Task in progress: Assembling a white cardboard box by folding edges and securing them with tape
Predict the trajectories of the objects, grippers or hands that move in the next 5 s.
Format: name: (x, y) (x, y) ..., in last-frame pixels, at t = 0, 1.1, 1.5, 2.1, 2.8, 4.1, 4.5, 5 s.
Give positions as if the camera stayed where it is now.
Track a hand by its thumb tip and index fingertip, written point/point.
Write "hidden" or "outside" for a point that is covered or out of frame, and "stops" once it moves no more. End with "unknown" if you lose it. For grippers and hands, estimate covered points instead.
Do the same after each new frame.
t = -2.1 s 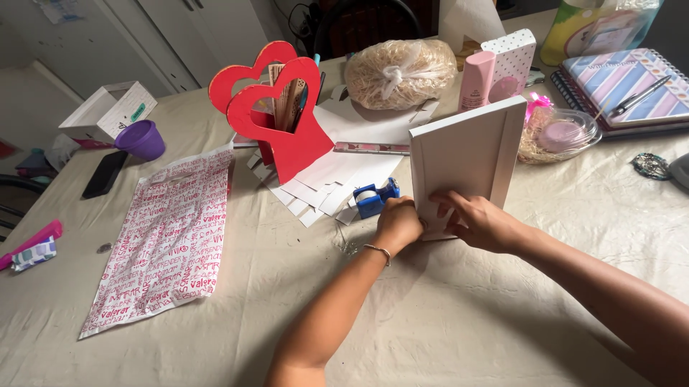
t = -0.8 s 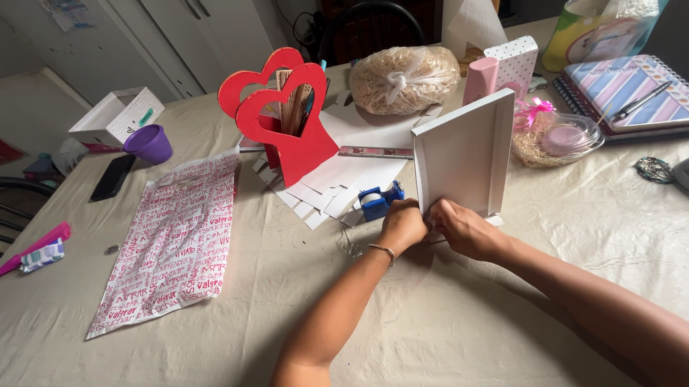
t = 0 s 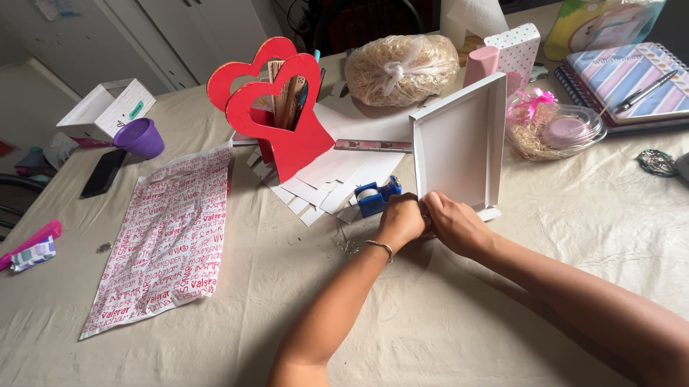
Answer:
white cardboard box: (458, 151) (451, 149) (454, 151) (453, 152) (455, 150) (452, 182) stops
left hand: (424, 213)/(419, 213) (428, 214)/(415, 217) (426, 211)/(415, 220) (418, 207)/(411, 213) (404, 205)/(402, 195) (364, 212)/(373, 190) (362, 210)/(370, 191) (359, 208)/(371, 190)
right hand: (432, 222)/(434, 211) (434, 236)/(434, 234) (435, 237)/(439, 235) (441, 234)/(441, 231) (491, 202)/(491, 191) (396, 199)/(402, 196) (408, 196)/(408, 192) (413, 196)/(407, 188)

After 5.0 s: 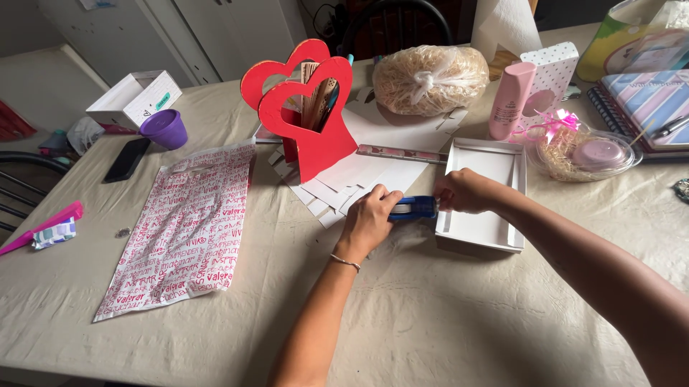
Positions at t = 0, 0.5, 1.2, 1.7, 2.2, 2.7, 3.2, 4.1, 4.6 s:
white cardboard box: (482, 196) (482, 196) (482, 196) (475, 200) (471, 185) stops
left hand: (386, 215)/(400, 198) (384, 217)/(398, 195) (476, 199)/(470, 198) (478, 271)/(472, 265) (472, 259)/(472, 260) (486, 244)/(485, 242) (497, 247)/(493, 246) (495, 250)/(495, 249) (499, 254)/(492, 252)
right hand: (441, 207)/(435, 199) (438, 200)/(435, 188) (501, 201)/(489, 170) (514, 200)/(519, 204) (503, 218)/(513, 208) (513, 235)/(512, 227) (515, 238)/(522, 230) (503, 236)/(514, 224) (509, 237)/(516, 223)

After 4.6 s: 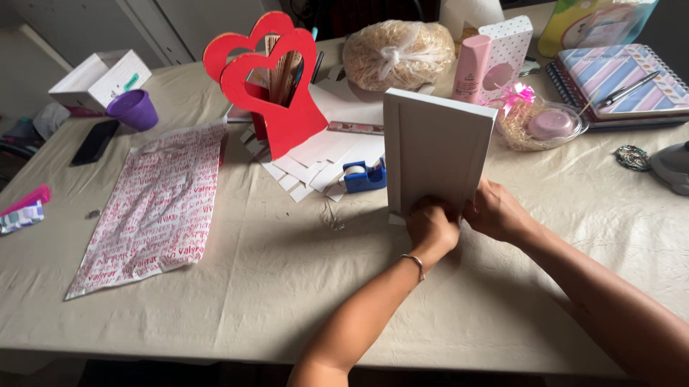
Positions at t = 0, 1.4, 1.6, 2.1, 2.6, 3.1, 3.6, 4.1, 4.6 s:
left hand: (453, 219)/(449, 219) (463, 238)/(458, 218) (478, 244)/(466, 216) (483, 244)/(465, 208) (391, 202)/(385, 178) (400, 202)/(390, 186) (394, 195)/(389, 197) (396, 186)/(386, 207) (392, 243)/(396, 220)

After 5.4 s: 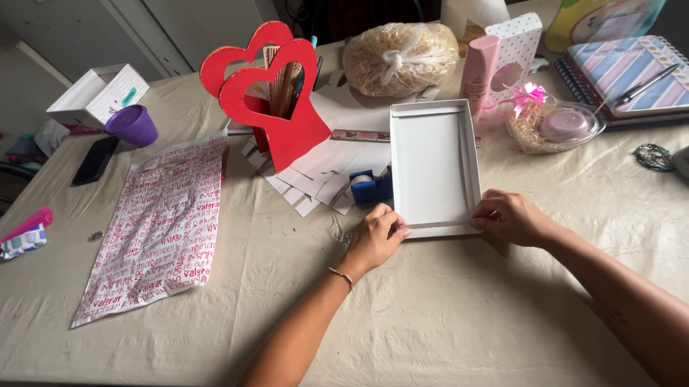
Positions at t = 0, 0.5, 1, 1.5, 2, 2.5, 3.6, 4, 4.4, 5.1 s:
white cardboard box: (434, 170) (440, 168) (440, 179) (441, 184) (440, 186) (441, 190) (445, 190) (442, 192) (449, 204) (452, 205)
blue tape dispenser: (371, 187) (371, 187) (371, 187) (371, 187) (371, 187) (371, 187) (371, 187) (371, 187) (360, 188) (353, 173)
left hand: (409, 232)/(400, 229) (409, 233)/(404, 222) (410, 227)/(407, 228) (413, 237)/(415, 226) (417, 242)/(410, 239) (419, 248)/(413, 245) (431, 243)/(426, 243) (435, 244)/(426, 244) (405, 171)/(402, 172) (403, 169)/(401, 170)
right hand: (474, 224)/(477, 221) (474, 240)/(478, 220) (477, 230)/(484, 232) (484, 239)/(484, 242) (483, 238)/(490, 236) (482, 241)/(493, 242) (476, 246)/(481, 245) (466, 248)/(476, 246) (474, 165)/(480, 154) (470, 153)/(476, 152)

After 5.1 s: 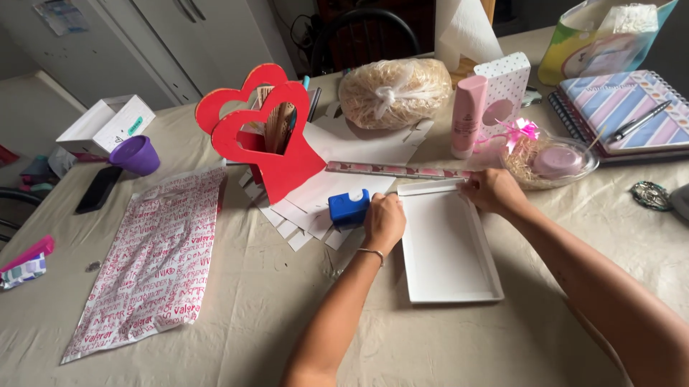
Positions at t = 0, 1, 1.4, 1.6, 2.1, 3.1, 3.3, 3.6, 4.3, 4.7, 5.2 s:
white cardboard box: (447, 242) (430, 264) (434, 266) (448, 266) (439, 262) (444, 249) (443, 249) (444, 249) (443, 253) (434, 252) (456, 267)
left hand: (396, 205)/(395, 206) (402, 208)/(404, 202) (398, 197)/(405, 197) (397, 199)/(404, 199) (408, 197)/(414, 203) (400, 201)/(406, 203) (403, 199)/(409, 203) (406, 199)/(412, 202) (396, 200)/(406, 200) (394, 199)/(402, 201) (412, 197)/(411, 204)
right hand: (465, 189)/(471, 188) (409, 197)/(412, 195) (433, 199)/(439, 195) (461, 203)/(464, 198) (447, 203)/(452, 204) (457, 196)/(463, 203) (459, 202)/(461, 204) (455, 199)/(458, 201) (461, 201)/(463, 205) (462, 198)/(462, 206) (453, 199)/(462, 196)

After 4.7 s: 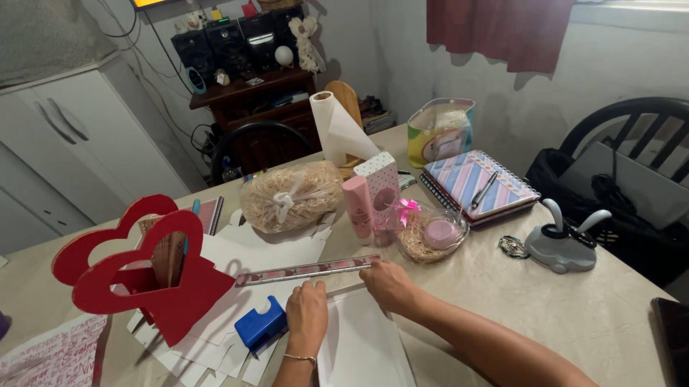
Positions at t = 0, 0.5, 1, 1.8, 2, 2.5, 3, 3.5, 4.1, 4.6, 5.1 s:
white cardboard box: (362, 342) (386, 353) (387, 357) (375, 345) (376, 351) (317, 234) (321, 200) (312, 201) (302, 225) (350, 310) (352, 303)
left hand: (311, 295)/(320, 293) (327, 290)/(329, 297) (339, 288)/(341, 295) outside/(376, 364) outside/(334, 371) (309, 330)/(306, 327) (329, 297)/(308, 283) (303, 284)/(293, 268) (285, 278)/(250, 255) (297, 292)/(270, 247) (298, 285)/(291, 261)
right hand: (374, 278)/(376, 286) (367, 280)/(374, 275) (355, 286)/(363, 291) outside/(383, 350) outside (383, 310)/(387, 253) (362, 240)/(363, 231) (353, 263)/(351, 256) (360, 273)/(363, 283) (370, 237)/(357, 209) (380, 234)/(368, 205)

